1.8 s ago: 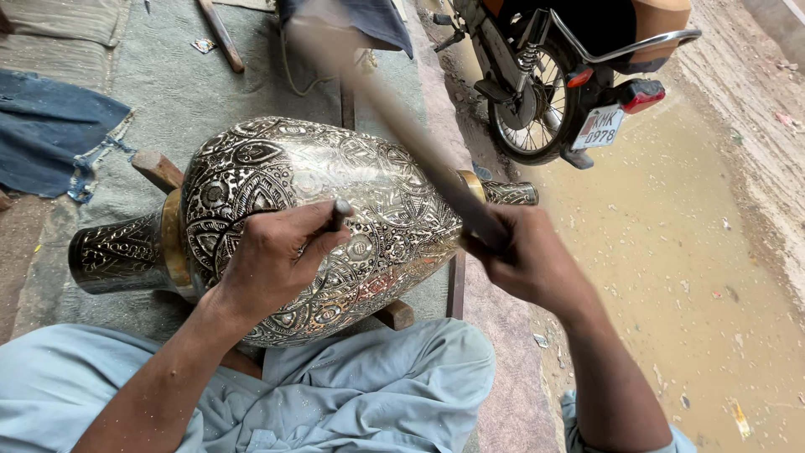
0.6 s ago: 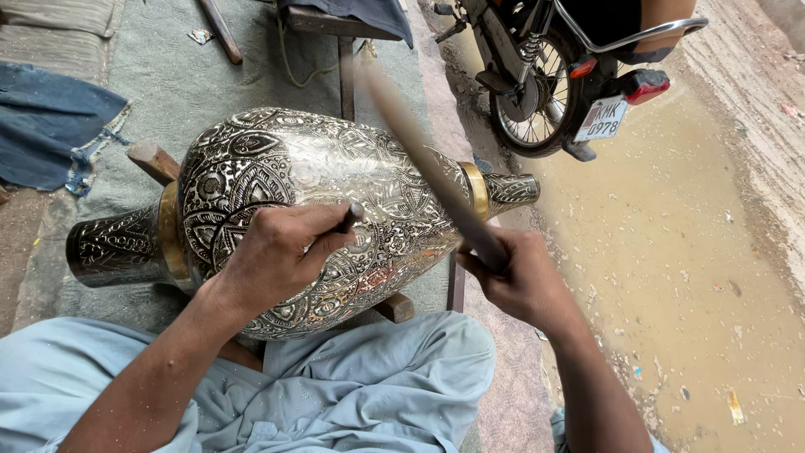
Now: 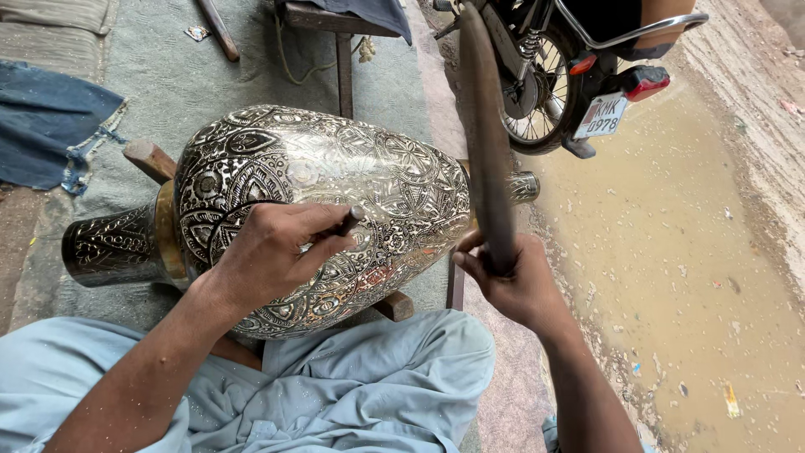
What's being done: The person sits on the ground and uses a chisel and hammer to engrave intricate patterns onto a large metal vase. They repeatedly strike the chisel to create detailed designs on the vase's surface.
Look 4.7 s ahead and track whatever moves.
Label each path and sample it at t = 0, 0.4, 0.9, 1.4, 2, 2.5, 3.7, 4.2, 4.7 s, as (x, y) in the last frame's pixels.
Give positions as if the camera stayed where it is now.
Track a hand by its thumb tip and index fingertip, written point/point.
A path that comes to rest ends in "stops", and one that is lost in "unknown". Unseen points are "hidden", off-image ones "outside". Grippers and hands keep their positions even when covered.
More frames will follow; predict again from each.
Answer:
flat wooden mallet stick: (487, 145) (503, 151) (404, 228) (469, 231) (437, 214) (492, 251) (489, 287) (427, 293) (501, 309)
small metal chisel: (350, 220) (352, 224) (348, 235) (358, 236) (359, 240) (363, 248) (363, 260) (361, 265) (363, 272)
left hand: (354, 240)/(354, 221) (355, 244)/(355, 226) (356, 251)/(357, 229) (357, 257)/(360, 234) (356, 260)/(363, 238) (358, 267)/(363, 250) (353, 277)/(362, 258) (354, 282)/(361, 262) (351, 287)/(368, 265)
right hand: (470, 265)/(477, 252) (459, 269)/(466, 256) (460, 279)/(465, 265) (457, 284)/(460, 271) (462, 292)/(464, 277) (451, 303)/(460, 291) (439, 321)/(448, 314) (447, 340)/(454, 339) (427, 346)/(436, 342)

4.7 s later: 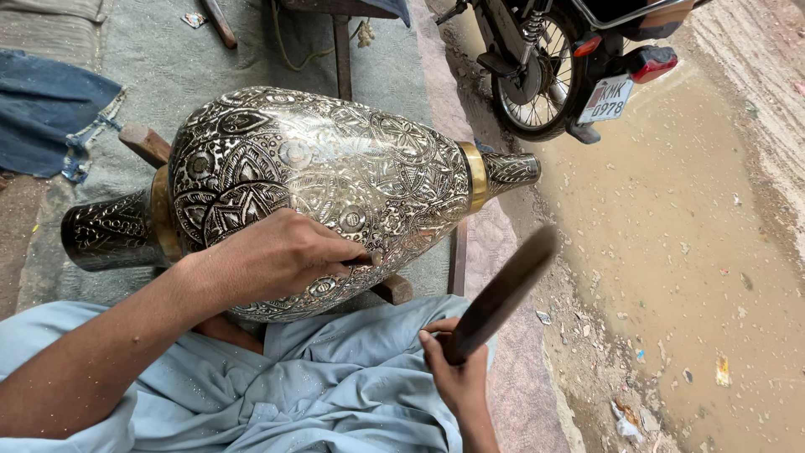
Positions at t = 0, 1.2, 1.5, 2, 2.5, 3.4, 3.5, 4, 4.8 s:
flat wooden mallet stick: (501, 297) (443, 282) (501, 124) (6, 121) (203, 132) (255, 126) (150, 120) (260, 125) (114, 84)
small metal chisel: (360, 260) (156, 167) (192, 177) hidden hidden (226, 208) (228, 208) stops
left hand: (348, 275)/(364, 253) (165, 155)/(156, 146) (210, 178)/(192, 180) (244, 188)/(218, 169) (237, 189)/(212, 160) (246, 183)/(228, 173) (249, 191)/(227, 176) (255, 183)/(244, 171) (247, 173)/(237, 168)
right hand: (426, 334)/(435, 330) (422, 343)/(448, 310) (465, 247)/(507, 178) (318, 179)/(156, 77) (309, 189)/(187, 81) (359, 169)/(227, 76) (354, 168)/(217, 75) (361, 176)/(249, 81) (387, 156)/(273, 54)

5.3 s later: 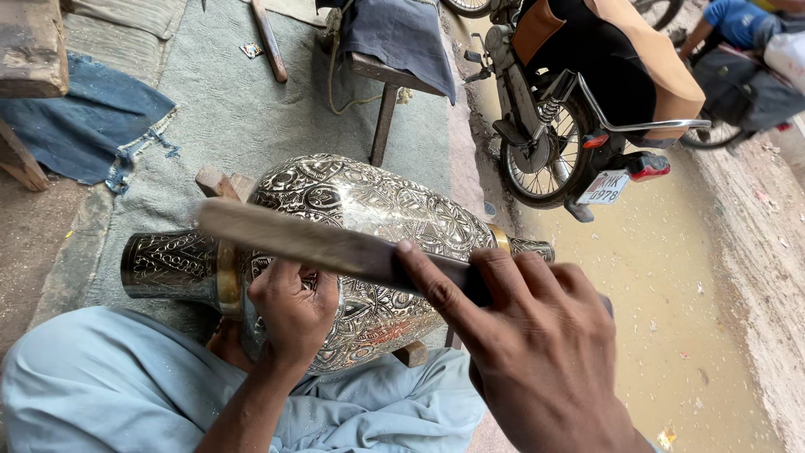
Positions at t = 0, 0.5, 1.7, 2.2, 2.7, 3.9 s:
flat wooden mallet stick: (384, 262) (360, 243) (416, 263) (573, 406) (593, 311) (417, 265)
small metal chisel: (308, 277) (311, 272) (322, 259) (356, 216) (369, 239) (356, 246)
left hand: (332, 254)/(320, 245) (336, 249)/(325, 238) (345, 250)/(340, 237) (354, 241)/(362, 221) (359, 256)/(384, 244) (351, 267)/(367, 251)
right hand: (462, 306)/(400, 236) (486, 299)/(415, 235) (512, 321)/(474, 268) (470, 343)/(470, 341) (471, 325)/(481, 328) (432, 308)/(440, 300)

